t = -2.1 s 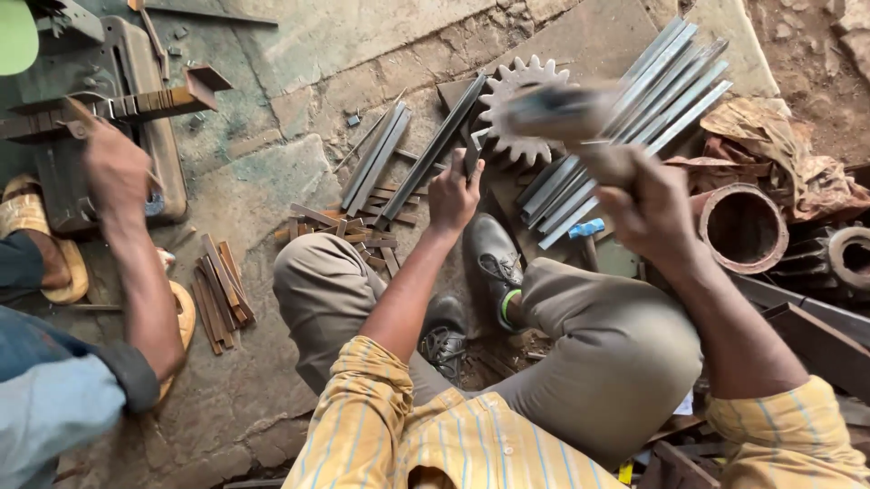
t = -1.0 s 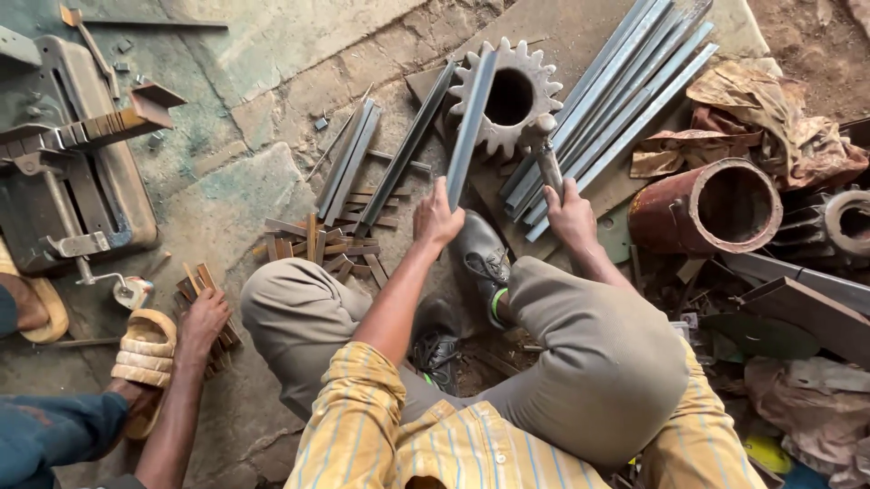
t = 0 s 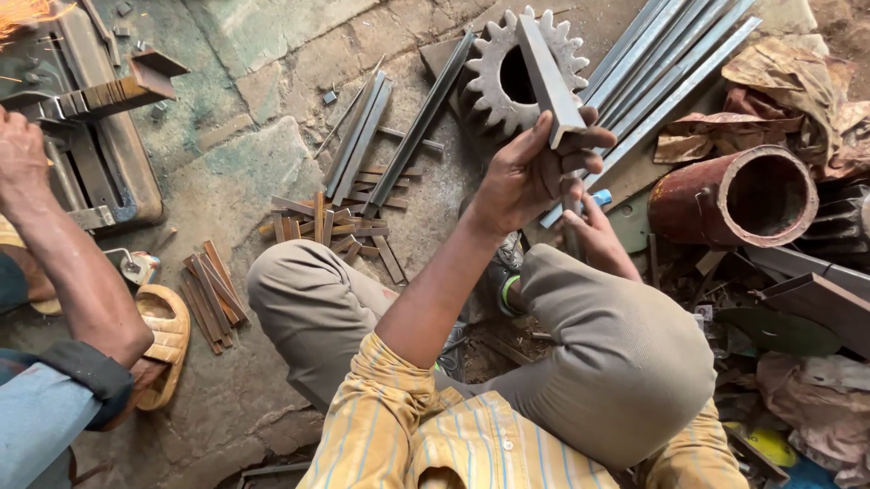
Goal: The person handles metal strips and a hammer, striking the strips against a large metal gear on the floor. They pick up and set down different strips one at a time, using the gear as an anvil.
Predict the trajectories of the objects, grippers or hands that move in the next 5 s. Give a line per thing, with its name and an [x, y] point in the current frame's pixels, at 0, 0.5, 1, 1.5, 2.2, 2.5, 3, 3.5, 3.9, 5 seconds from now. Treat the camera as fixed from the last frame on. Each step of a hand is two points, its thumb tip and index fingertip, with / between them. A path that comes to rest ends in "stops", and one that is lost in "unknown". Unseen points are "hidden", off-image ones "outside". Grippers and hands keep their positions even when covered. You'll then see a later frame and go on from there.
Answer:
steel-handled hammer: [571, 224] [572, 206] [708, 135] [562, 119] [574, 220] [551, 223] [699, 115] [575, 122] [727, 65] [619, 213]
grey metal angle strip: [546, 75] [553, 81] [509, 96] [521, 102] [553, 103] [553, 77] [521, 107] [544, 59] [523, 95] hidden
left hand: [540, 111]/[590, 112] [541, 105]/[584, 142] [510, 177]/[502, 192] [508, 198]/[510, 186] [541, 138]/[585, 154] [545, 109]/[602, 123] [510, 170]/[514, 186] [515, 129]/[509, 166] [490, 158]/[486, 194] [494, 134]/[470, 121]
right hand: [569, 214]/[571, 196] [567, 215]/[563, 210] [686, 206]/[661, 189] [584, 155]/[581, 162] [559, 184]/[561, 190] [549, 199]/[542, 212] [666, 197]/[634, 200] [594, 177]/[613, 186] [679, 184]/[629, 179] [643, 302]/[623, 322]

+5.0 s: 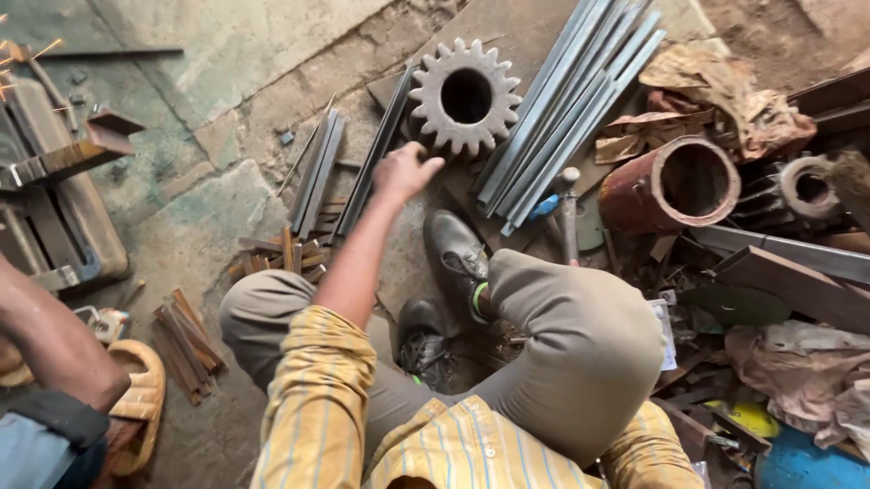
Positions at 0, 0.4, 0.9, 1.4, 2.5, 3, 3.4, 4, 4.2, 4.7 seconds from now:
steel-handled hammer: [570, 220] [580, 218] [583, 219] [769, 174] [506, 162] [506, 169] [500, 167] [478, 180] stops
grey metal angle strip: [381, 143] [381, 143] [397, 124] [400, 149] [451, 122] [449, 128] [450, 116] stops
left hand: [442, 162]/[419, 153] [377, 189]/[362, 175] [378, 193]/[371, 179] [382, 179]/[388, 190] [436, 178]/[432, 184] [444, 148]/[463, 159] [432, 135]/[455, 145] [423, 131]/[448, 141] stops
right hand: [604, 301]/[590, 323] [593, 298]/[583, 321] [622, 281]/[609, 302] [773, 261]/[711, 267] [493, 205]/[505, 211] [490, 211]/[499, 218] [490, 208]/[510, 204] [489, 220]/[503, 207] stops

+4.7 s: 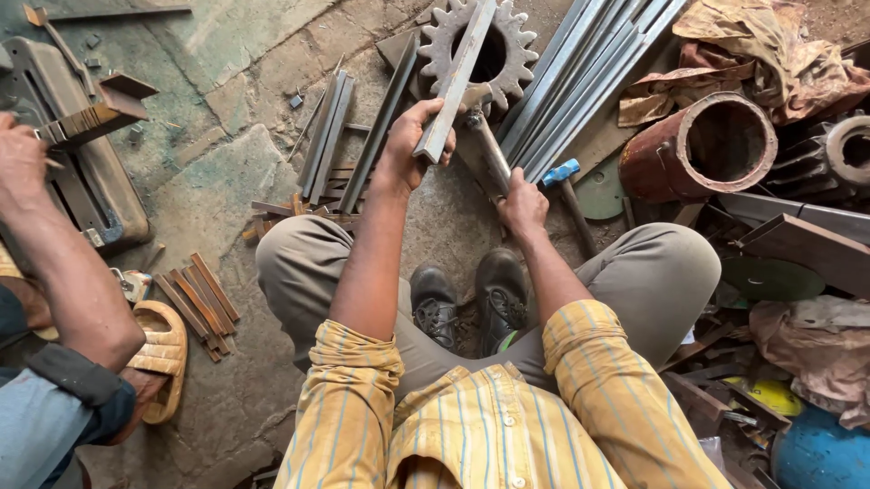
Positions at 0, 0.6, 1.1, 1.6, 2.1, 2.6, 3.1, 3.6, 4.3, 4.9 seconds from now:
steel-handled hammer: [491, 149] [487, 128] [490, 220] [475, 154] [574, 146] [768, 38] [524, 81] [537, 107] [510, 133] [524, 139]
grey metal angle strip: [458, 79] [499, 58] [494, 66] [507, 71] [475, 69] [481, 54] [454, 55] [538, 36] [435, 84] [479, 68]
left hand: [434, 100]/[462, 107] [494, 96]/[543, 87] [485, 90]/[529, 100] [497, 73]/[533, 105] [468, 163]/[447, 172] [472, 152]/[470, 151] [453, 151]/[454, 149] [505, 137]/[492, 118] [409, 71]/[445, 92] [473, 129]/[456, 123]
right hand: [502, 199]/[516, 183] [500, 202]/[512, 179] [473, 216]/[475, 213] [490, 188]/[475, 215] [571, 183]/[547, 198] [641, 43]/[630, 36] [518, 153]/[524, 178] [532, 179]/[528, 198] [508, 178]/[504, 203] [517, 184]/[508, 199]

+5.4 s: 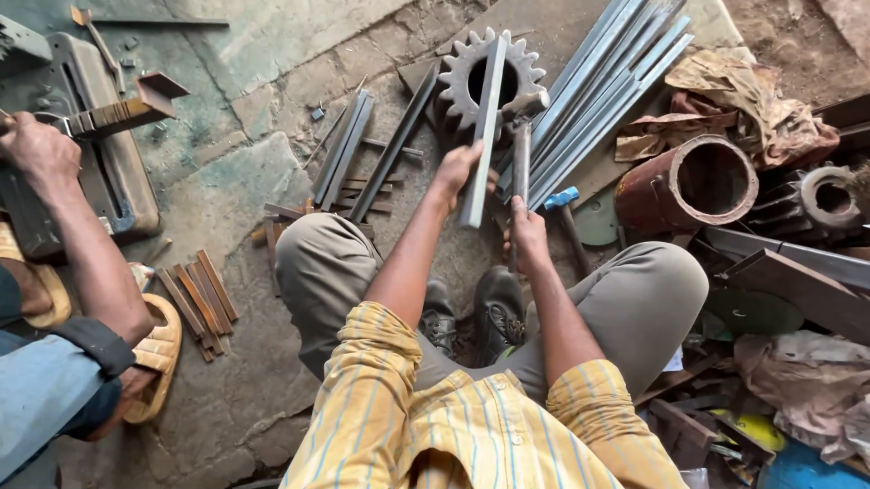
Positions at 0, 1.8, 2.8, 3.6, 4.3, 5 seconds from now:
steel-handled hammer: [521, 163] [525, 112] [484, 186] [485, 181] [508, 174] [500, 212]
grey metal angle strip: [484, 129] [467, 113] hidden hidden hidden hidden
grey metal angle strip: [393, 144] [393, 144] [393, 144] [417, 121] [480, 107] [535, 68]
left hand: [479, 143]/[486, 156] [432, 155]/[427, 139] [446, 105]/[419, 89] [402, 178]/[403, 180] [456, 167]/[452, 186] [515, 115]/[544, 100]
right hand: [518, 198]/[510, 220] [531, 146]/[541, 151] [465, 228]/[474, 238] [461, 223]/[469, 232] [480, 205]/[487, 219] [486, 211]/[487, 218]

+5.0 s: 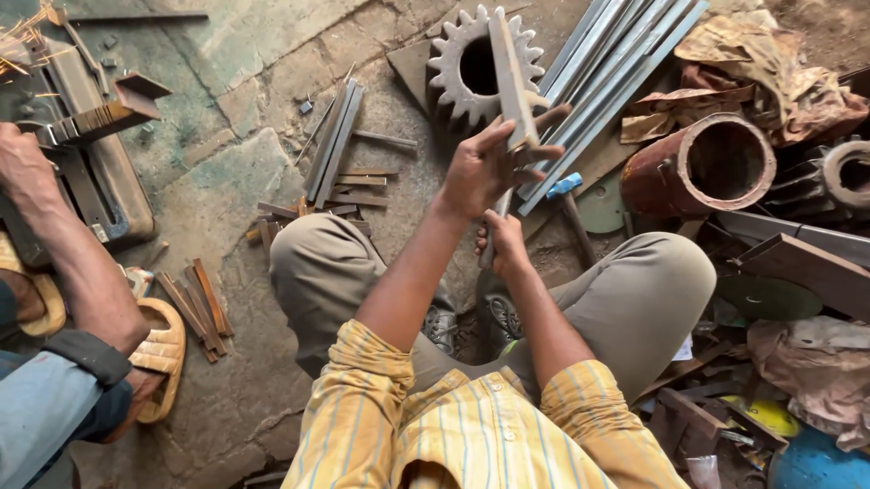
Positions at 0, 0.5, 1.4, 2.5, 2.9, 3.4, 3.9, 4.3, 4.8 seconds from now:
steel-handled hammer: [499, 211] [497, 229] [512, 168] [639, 65] [742, 39] [525, 146] [517, 176] [517, 198] [524, 160]
grey metal angle strip: [511, 82] [514, 72] [474, 84] [503, 92] [479, 100] [484, 119] [491, 99] [502, 67] [494, 86]
left hand: [504, 118]/[535, 99] [503, 99]/[541, 80] [479, 144]/[477, 144] [465, 166]/[458, 158] [453, 186]/[451, 176] [464, 198]/[451, 192] [484, 124]/[516, 133] [495, 92]/[538, 85] [492, 126]/[510, 126]
right hand: [484, 211]/[485, 217] [485, 214]/[486, 223] [505, 206]/[499, 228] [634, 127]/[591, 125] [600, 102]/[571, 118] [524, 191]/[515, 224] [515, 189]/[508, 224] [513, 191]/[508, 223] [527, 188]/[514, 216]

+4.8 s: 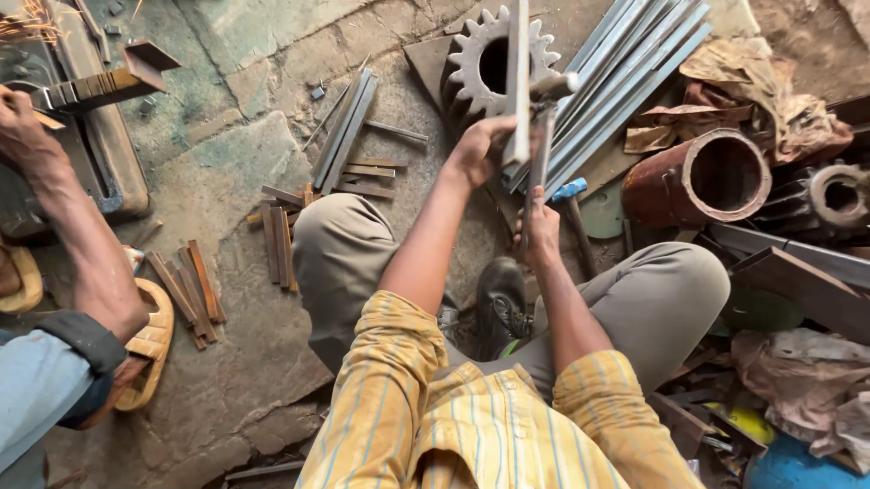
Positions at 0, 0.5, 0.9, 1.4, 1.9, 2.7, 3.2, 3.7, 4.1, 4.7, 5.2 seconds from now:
steel-handled hammer: [540, 156] [818, 125] [594, 105] [758, 41] [631, 125] [531, 160] [560, 123] [773, 24] [605, 112] [465, 243] [446, 260]
grey metal angle strip: [518, 79] [508, 72] [522, 94] [513, 99] [507, 106] [528, 43] [503, 72] [498, 91] [494, 87] hidden hidden
grey metal angle strip: hidden hidden hidden hidden hidden hidden hidden hidden [356, 135] [356, 135] [353, 111]
left hand: [514, 119]/[530, 121] [486, 164]/[481, 149] [492, 167]/[483, 157] [480, 175]/[468, 159] [479, 180]/[462, 166] [513, 57]/[547, 48] [503, 108]/[512, 108] [455, 164]/[448, 148] [461, 161]/[452, 147] [457, 111]/[433, 78] [345, 154]/[330, 140]
right hand: [541, 184]/[525, 211] [821, 160]/[733, 102] [580, 150]/[559, 178] [700, 98]/[653, 96] [618, 165]/[569, 185] [531, 171]/[523, 205] [569, 164]/[541, 188] [718, 93]/[651, 72] [547, 165]/[551, 177] [448, 279]/[459, 288] [430, 288]/[441, 297]

